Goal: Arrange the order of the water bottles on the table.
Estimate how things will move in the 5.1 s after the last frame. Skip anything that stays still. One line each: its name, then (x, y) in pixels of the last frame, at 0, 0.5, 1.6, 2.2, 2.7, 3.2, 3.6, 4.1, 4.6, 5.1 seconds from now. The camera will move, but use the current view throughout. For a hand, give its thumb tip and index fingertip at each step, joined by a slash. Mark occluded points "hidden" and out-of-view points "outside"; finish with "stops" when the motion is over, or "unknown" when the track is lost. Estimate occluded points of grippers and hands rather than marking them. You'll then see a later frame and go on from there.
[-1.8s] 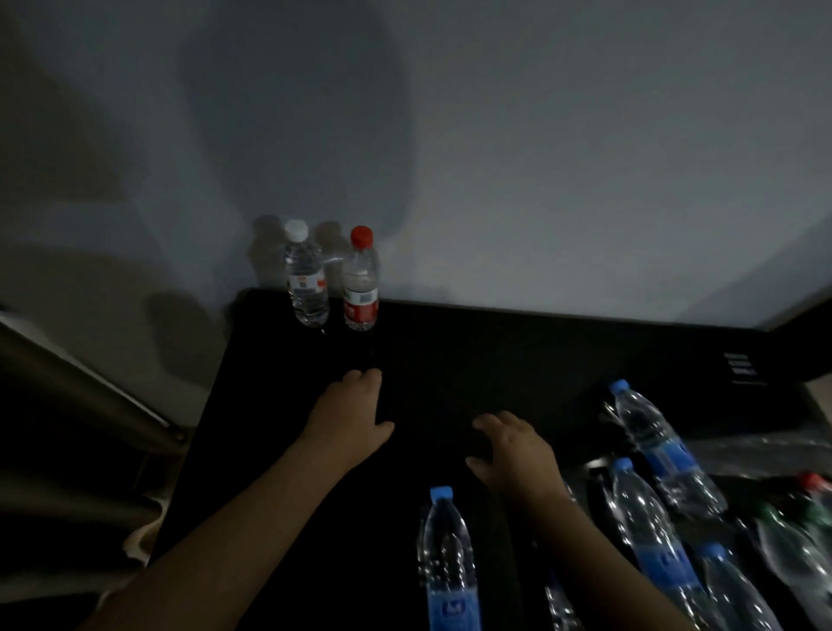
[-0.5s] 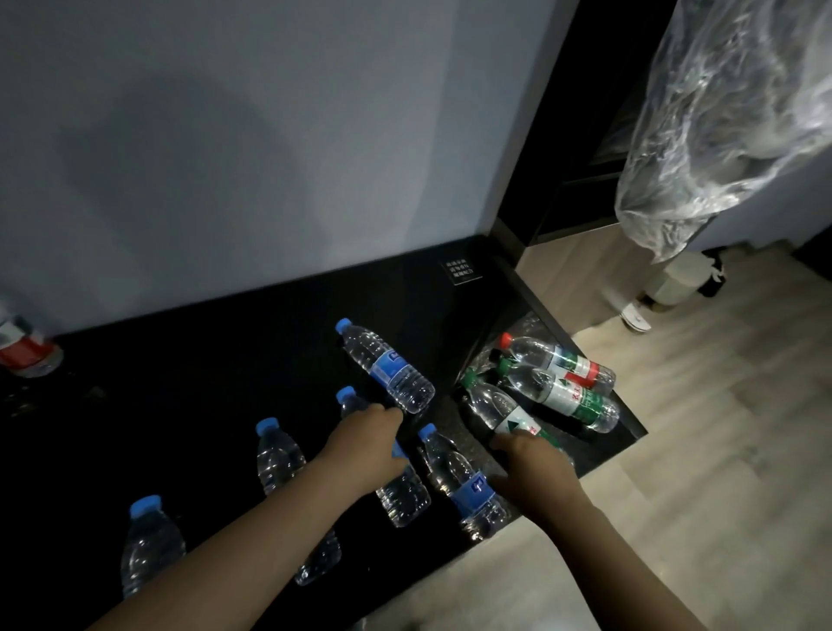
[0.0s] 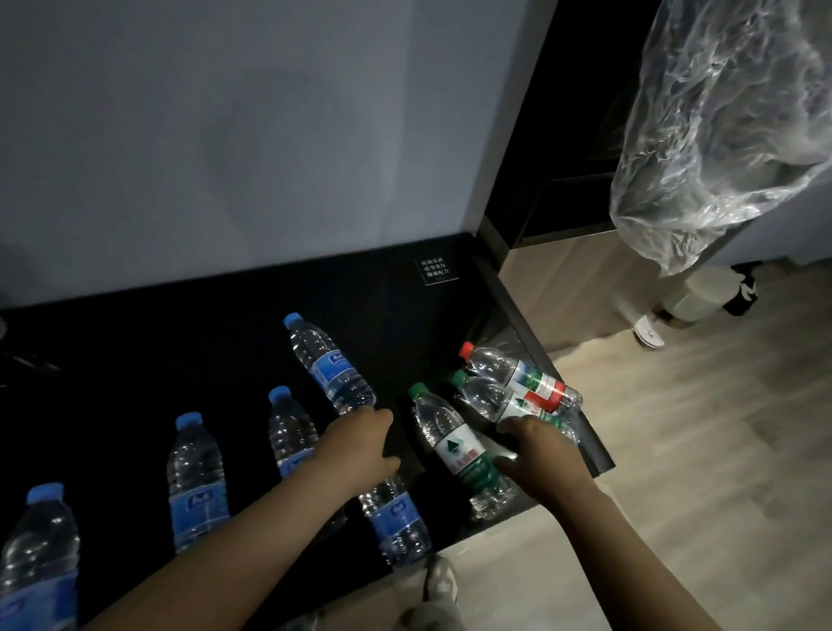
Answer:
red-capped water bottle with landscape label: (523, 379) (523, 379) (515, 383) (513, 358) (315, 369) (1, 423) outside outside outside outside
green-capped water bottle: (510, 409) (510, 409) (510, 425) (483, 395) (252, 451) outside outside outside outside outside
left hand: (402, 454)/(393, 419) (512, 431)/(488, 415) (518, 393)/(466, 385) (500, 370)/(455, 342) (250, 431)/(186, 391) outside outside outside outside outside
right hand: (493, 454)/(495, 427) (559, 399)/(559, 387) (538, 392)/(528, 377) (535, 371)/(530, 356) (326, 403)/(321, 373) outside outside outside outside outside

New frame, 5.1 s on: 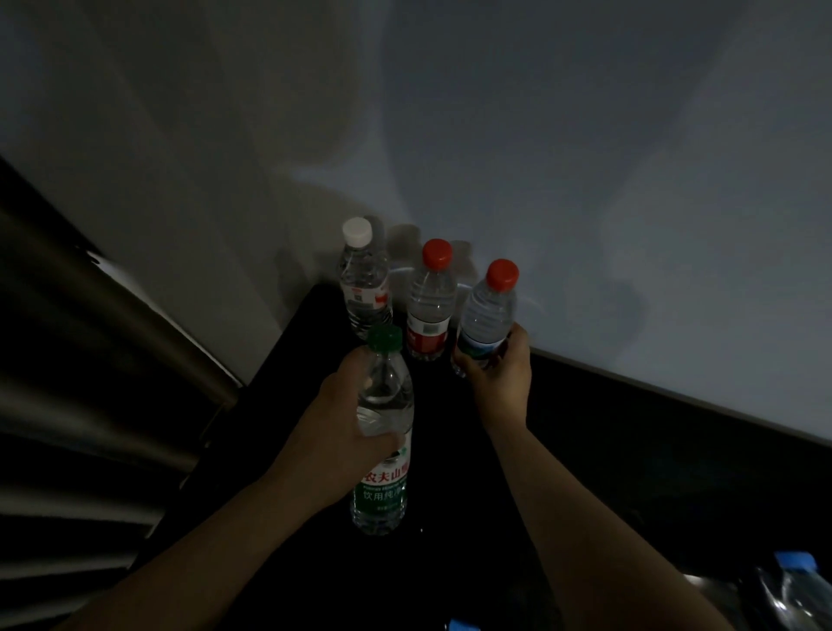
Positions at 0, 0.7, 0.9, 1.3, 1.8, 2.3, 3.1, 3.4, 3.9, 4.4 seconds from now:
green-capped water bottle: (382, 433) (472, 437) (526, 411) (573, 345) (567, 340) (558, 346) (553, 338) stops
left hand: (405, 426)/(384, 339) (502, 455)/(503, 368) (552, 428)/(553, 350) (583, 359)/(595, 294) (579, 353)/(587, 290) (576, 365)/(565, 299) outside/(557, 543) outside outside outside
right hand: (457, 356)/(492, 321) (573, 543)/(563, 511) (597, 564)/(588, 534) (619, 559)/(613, 526) (612, 546)/(610, 516) (628, 546)/(625, 512) outside/(648, 627) outside outside outside

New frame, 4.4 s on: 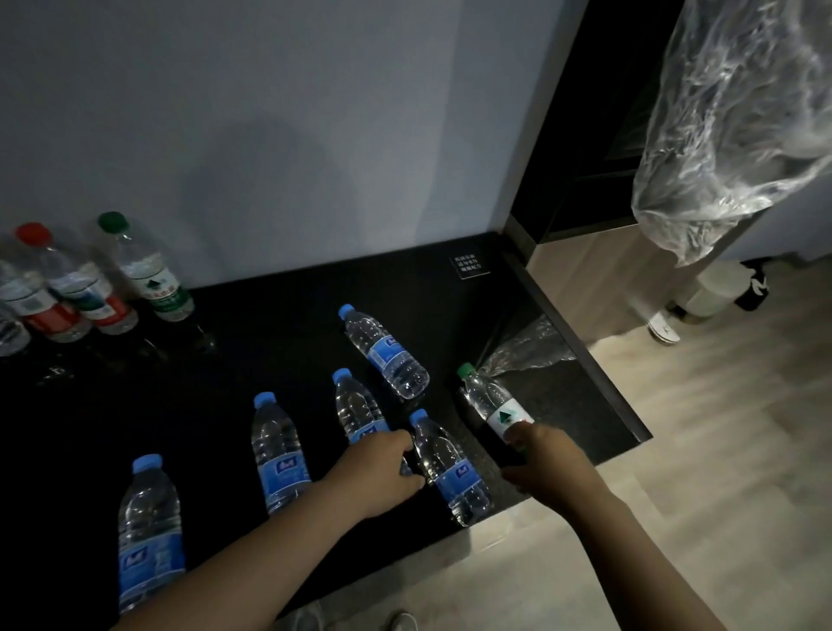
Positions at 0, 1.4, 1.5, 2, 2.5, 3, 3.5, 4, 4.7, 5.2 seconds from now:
green-capped water bottle: (507, 416) (517, 418) (511, 419) (493, 414) (399, 359) (300, 316) (271, 255) (201, 253) (205, 261) (202, 260)
blue-capped water bottle: (364, 423) (377, 439) (377, 440) (362, 423) (261, 376) (146, 337) (160, 299) (112, 338) (122, 331) (188, 300)
left hand: (425, 475)/(416, 458) (407, 437)/(371, 421) (404, 439)/(369, 421) (383, 433)/(356, 405) (280, 397)/(253, 374) (169, 354)/(112, 329) (187, 303)/(136, 284) (140, 338)/(78, 322) (157, 338)/(96, 323) (224, 317)/(172, 297)
right hand: (508, 467)/(501, 440) (496, 416)/(512, 381) (499, 414)/(512, 384) (469, 409)/(491, 365) (364, 366)/(377, 324) (255, 323)/(271, 274) (240, 258)/(255, 220) (178, 260)/(194, 227) (190, 277)/(206, 239) (286, 307)/(285, 286)

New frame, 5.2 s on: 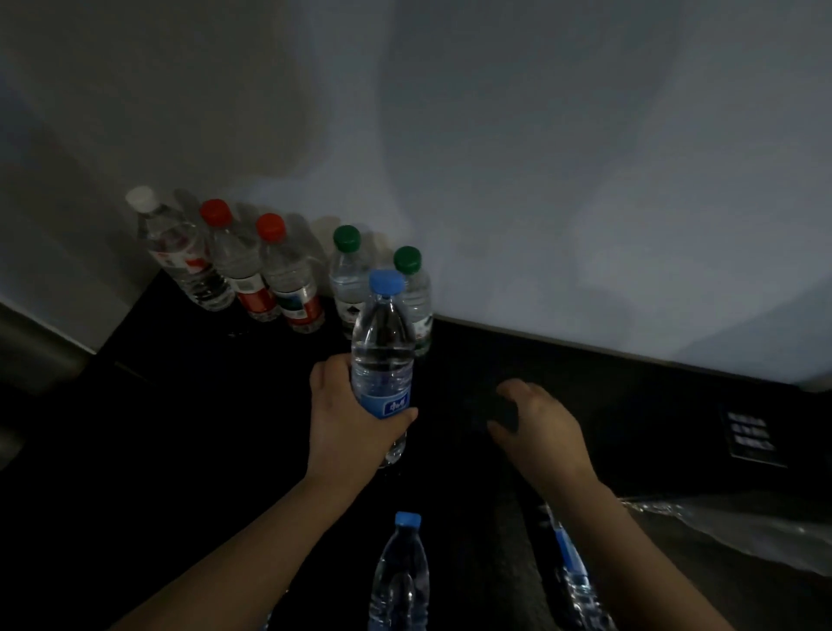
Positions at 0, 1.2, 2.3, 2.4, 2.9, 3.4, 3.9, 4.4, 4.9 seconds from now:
blue-capped water bottle: (383, 368) (495, 307) stops
blue-capped water bottle: (572, 562) (572, 562) (572, 562) (572, 562) (572, 562) (588, 541) (577, 532) (605, 529) (638, 425)
blue-capped water bottle: (400, 579) (400, 579) (400, 579) (400, 579) (400, 579) (387, 628) outside (418, 604) (479, 499)
left hand: (414, 416)/(370, 368) (516, 343)/(474, 309) (443, 488)/(415, 428) (428, 508)/(403, 444) (409, 596)/(376, 527) (446, 612)/(389, 567) (437, 602)/(391, 573) (465, 589)/(428, 561) (530, 497)/(497, 465)
right hand: (488, 421)/(495, 385) (583, 482)/(586, 457) (536, 571)/(548, 515) (527, 585)/(540, 526) (581, 629)/(596, 574) (573, 545)/(593, 500) (547, 522)/(586, 479) (577, 521)/(609, 491) (610, 428)/(642, 388)

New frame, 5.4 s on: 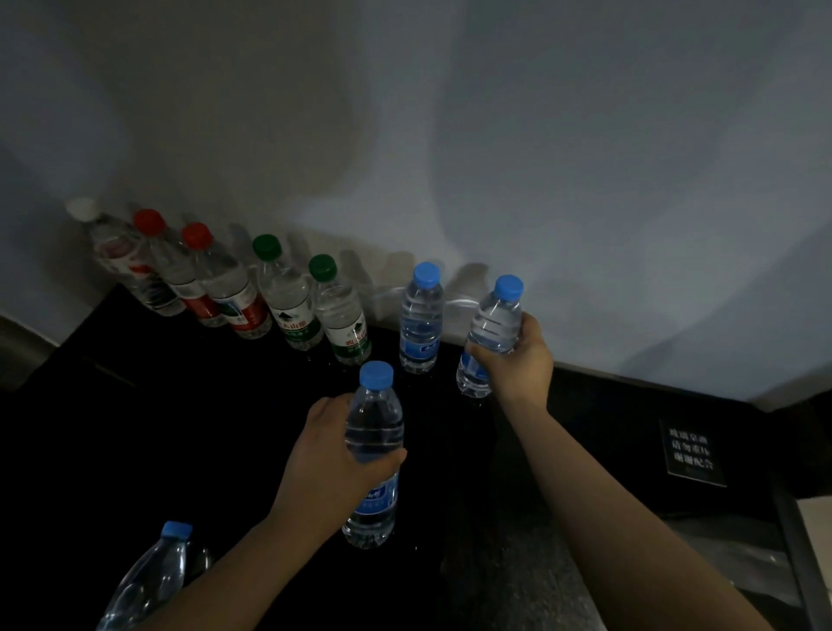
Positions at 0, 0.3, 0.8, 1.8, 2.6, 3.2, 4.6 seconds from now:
blue-capped water bottle: (373, 457) (360, 443) (374, 442) (556, 352) (546, 344) stops
blue-capped water bottle: (147, 583) (147, 583) (147, 583) (147, 583) (147, 583) (147, 583) outside
left hand: (401, 446)/(382, 412) (385, 434)/(367, 397) (401, 439)/(382, 399) (584, 365)/(558, 321) (577, 365)/(546, 323) (510, 504)/(480, 440) outside/(156, 603)
right hand: (470, 346)/(502, 313) (459, 337)/(494, 306) (481, 372)/(517, 339) (616, 544)/(627, 504) (609, 534)/(623, 493) outside/(547, 600) outside/(330, 615)

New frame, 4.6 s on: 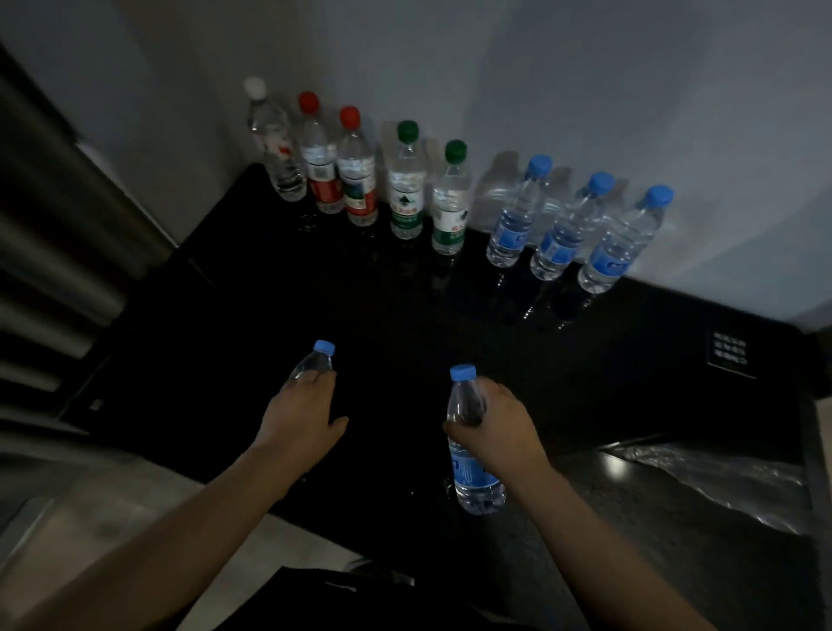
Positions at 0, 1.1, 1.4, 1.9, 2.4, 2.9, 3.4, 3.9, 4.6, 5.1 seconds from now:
blue-capped water bottle: (302, 403) (320, 407) (393, 359) (575, 314) (692, 278) (688, 257) (687, 263) stops
small blue-capped water bottle: (473, 442) (448, 407) (517, 391) (715, 378) (812, 371) (807, 337) (790, 318) (771, 275) (760, 277) (757, 284)
left hand: (351, 414)/(336, 372) (339, 403)/(317, 389) (417, 364)/(394, 332) (603, 337)/(589, 290) (721, 299)/(698, 255) (714, 275)/(685, 236) (712, 286)/(683, 242) (678, 317)/(658, 273) (656, 323)/(641, 289) (605, 370)/(602, 337)
right hand: (442, 427)/(456, 395) (432, 403)/(444, 369) (497, 386)/(519, 351) (676, 370)/(714, 342) (759, 368)/(802, 346) (755, 339)/(793, 322) (746, 319)/(784, 305) (732, 276)/(771, 263) (721, 293)/(757, 276) (652, 384)/(647, 361)

